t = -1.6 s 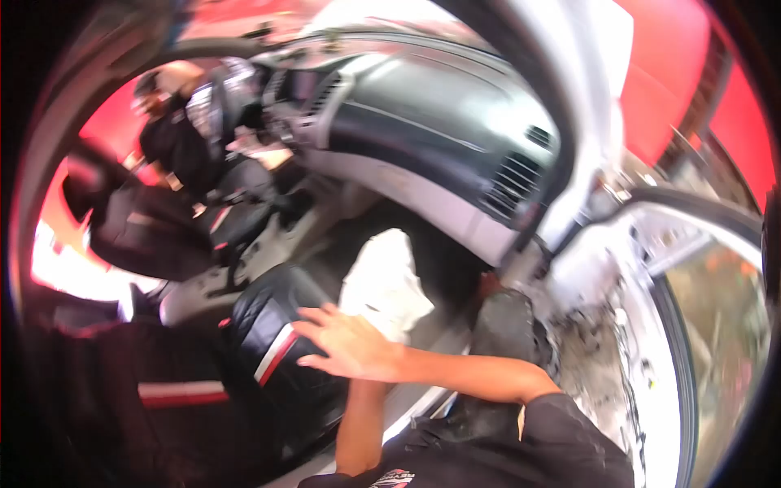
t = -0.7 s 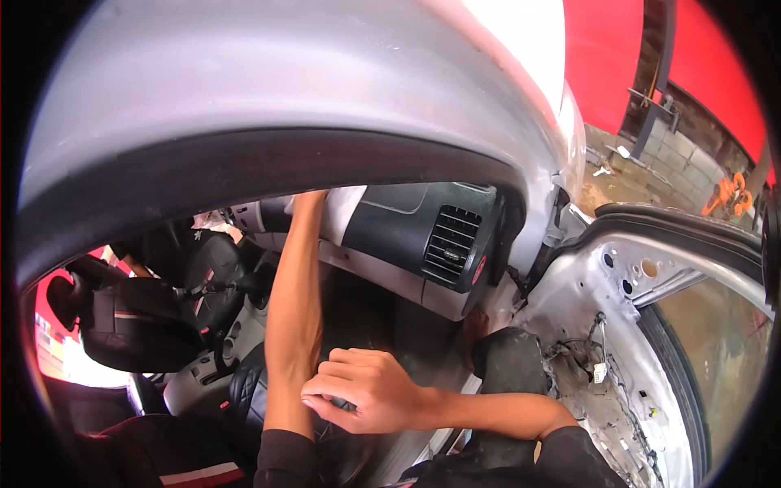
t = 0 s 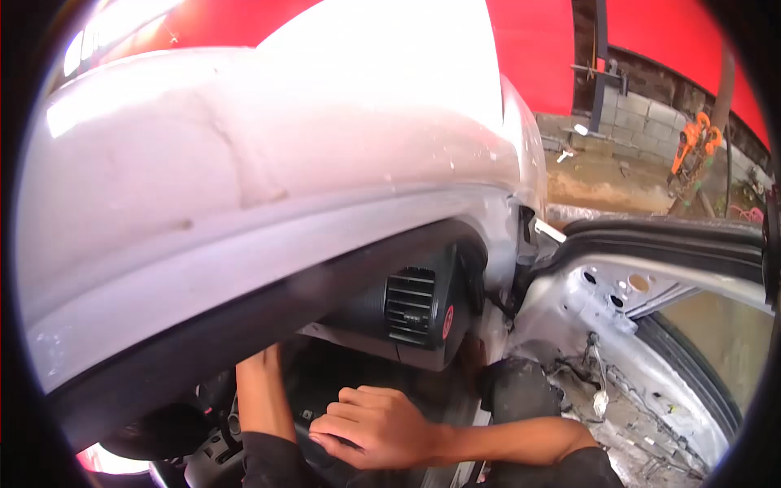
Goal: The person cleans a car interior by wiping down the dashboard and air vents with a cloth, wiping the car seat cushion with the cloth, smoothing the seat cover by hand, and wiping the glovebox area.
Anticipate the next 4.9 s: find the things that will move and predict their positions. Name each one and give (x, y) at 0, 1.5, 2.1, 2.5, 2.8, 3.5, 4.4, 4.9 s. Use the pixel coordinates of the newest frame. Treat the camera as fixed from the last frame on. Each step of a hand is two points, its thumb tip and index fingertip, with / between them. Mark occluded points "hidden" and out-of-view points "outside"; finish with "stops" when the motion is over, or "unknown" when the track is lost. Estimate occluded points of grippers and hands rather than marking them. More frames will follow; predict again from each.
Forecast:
white cloth: hidden (387, 300) (401, 290) (399, 292) (391, 290) (381, 308) (393, 303) (318, 332)
left hand: (276, 233)/(274, 234) (422, 251)/(419, 224) (416, 239)/(413, 218) (395, 237)/(394, 213) (394, 237)/(392, 216) (421, 271)/(421, 241) (426, 245)/(427, 231) (255, 318)/(271, 310)
right hand: (318, 434)/(322, 429) outside (287, 478)/(296, 478) (272, 480)/(281, 473) (283, 465)/(286, 462) (299, 482)/(301, 484) (292, 480)/(294, 480) (296, 454)/(293, 461)

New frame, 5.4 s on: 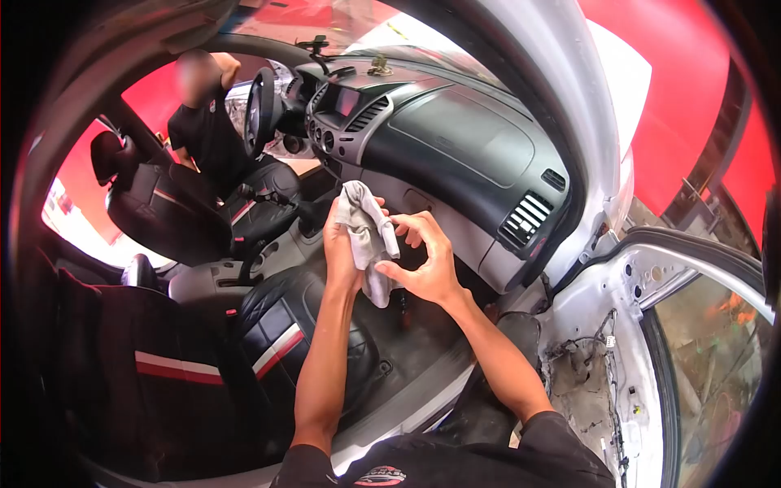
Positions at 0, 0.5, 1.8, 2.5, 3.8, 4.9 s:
white cloth: (367, 238) (386, 303) (336, 362) (323, 372) (384, 250) (492, 214)
left hand: (346, 201)/(371, 198) (325, 263)/(331, 240) (317, 304)/(325, 317) (319, 310)/(328, 318) (386, 234)/(386, 223) (547, 175)/(546, 163)
right hand: (383, 255)/(393, 223) (363, 263)/(353, 251) (327, 307)/(322, 300) (325, 323)/(310, 307) (426, 212)/(402, 253) (436, 221)/(425, 219)

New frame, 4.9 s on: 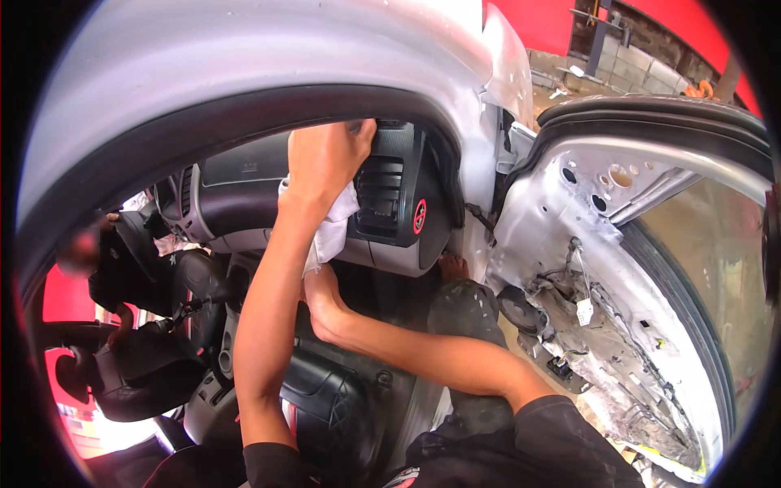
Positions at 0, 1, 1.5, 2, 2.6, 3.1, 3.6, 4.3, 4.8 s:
white cloth: (331, 224) (350, 219) (350, 214) (347, 216) (335, 217) (348, 225) (352, 215) (357, 221) (363, 222)
left hand: (369, 120)/(361, 105) (387, 113)/(383, 107) (383, 111)/(389, 101) (375, 110)/(375, 102) (338, 117)/(330, 109) (371, 122)/(370, 107) (375, 118)/(375, 109) (387, 118)/(386, 110) (394, 121)/(389, 116)
right hand: (295, 260)/(285, 264) (287, 253)/(280, 261) (292, 261)/(282, 266) (282, 254)/(273, 264) (291, 258)/(287, 273) (279, 265)/(272, 280) (272, 260)/(266, 273) (268, 263)/(265, 267) (270, 267)/(262, 275)

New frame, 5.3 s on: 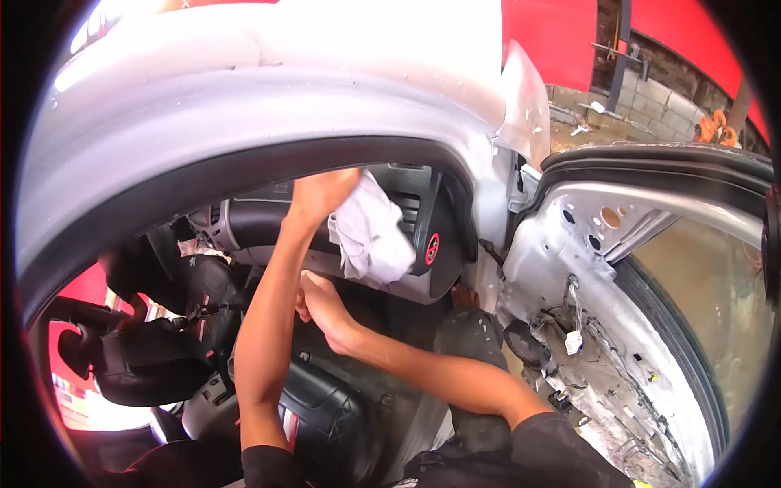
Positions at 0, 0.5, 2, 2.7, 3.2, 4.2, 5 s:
white cloth: (370, 232) (374, 258) (391, 257) (399, 262) (345, 329) (328, 486) (315, 443)
left hand: (368, 154)/(365, 145) (387, 174)/(389, 164) (416, 161)/(414, 152) (408, 157)/(403, 151) (389, 403)/(397, 388) (250, 481)/(250, 479) (333, 408)/(314, 398)
right hand: (295, 274)/(290, 290) (292, 286)/(286, 290) (286, 297)/(281, 297) (285, 297)/(281, 303) (277, 314)/(276, 326) (276, 347)/(278, 358) (290, 426)/(298, 413)

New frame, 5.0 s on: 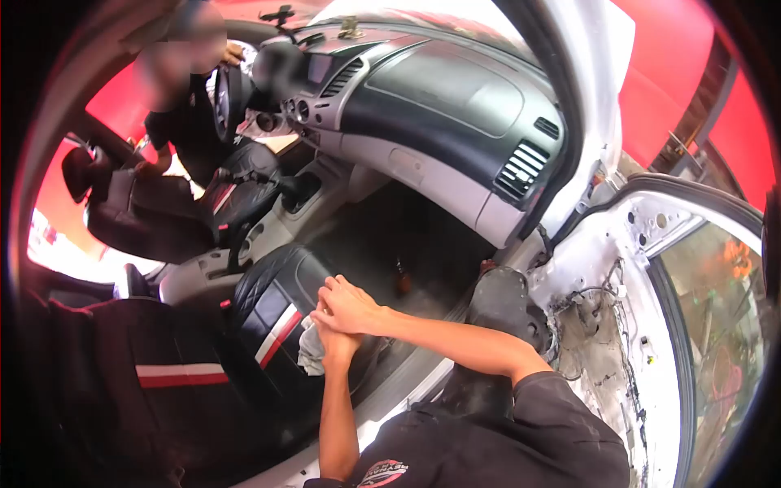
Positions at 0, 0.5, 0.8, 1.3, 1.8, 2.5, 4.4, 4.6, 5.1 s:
left hand: (357, 315)/(344, 297) (357, 333)/(345, 317) (332, 313)/(321, 299) (326, 304)/(317, 292) (560, 453)/(585, 441) (515, 432)/(552, 398) (189, 284)/(194, 294) (221, 267)/(225, 281) (298, 305)/(283, 309)
right hand: (316, 313)/(327, 304) (317, 327)/(326, 318) (316, 319)/(329, 316) (349, 328)/(340, 305) (366, 347)/(342, 311) (362, 347)/(345, 310) (367, 372)/(358, 343) (355, 373)/(347, 346) (354, 327)/(354, 303)

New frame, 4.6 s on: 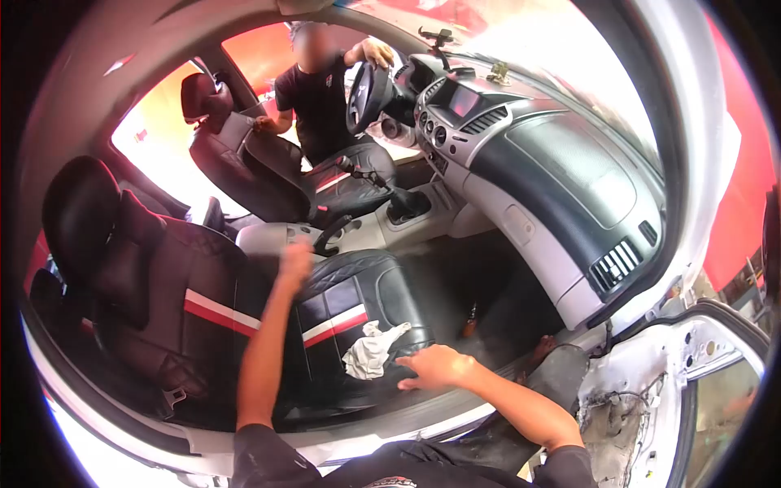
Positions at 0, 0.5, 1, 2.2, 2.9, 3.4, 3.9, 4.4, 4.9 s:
white cloth: (371, 350) (371, 350) (368, 323) (621, 239) hidden hidden (535, 183) (514, 180) (540, 210)
left hand: (313, 244)/(311, 258) (370, 308)/(354, 305) (365, 299)/(358, 292) (652, 219)/(659, 206) (619, 155)/(617, 147) (573, 152)/(572, 145) (548, 157)/(542, 161) (519, 145)/(517, 145) (541, 171)/(540, 170)
right hand: (401, 389)/(402, 363) (418, 349)/(425, 328) (413, 354)/(422, 336) (446, 348)/(453, 317) (455, 355)/(468, 330) (465, 356)/(479, 329) (447, 344)/(462, 335) (456, 360)/(466, 338) (467, 353)/(474, 326)

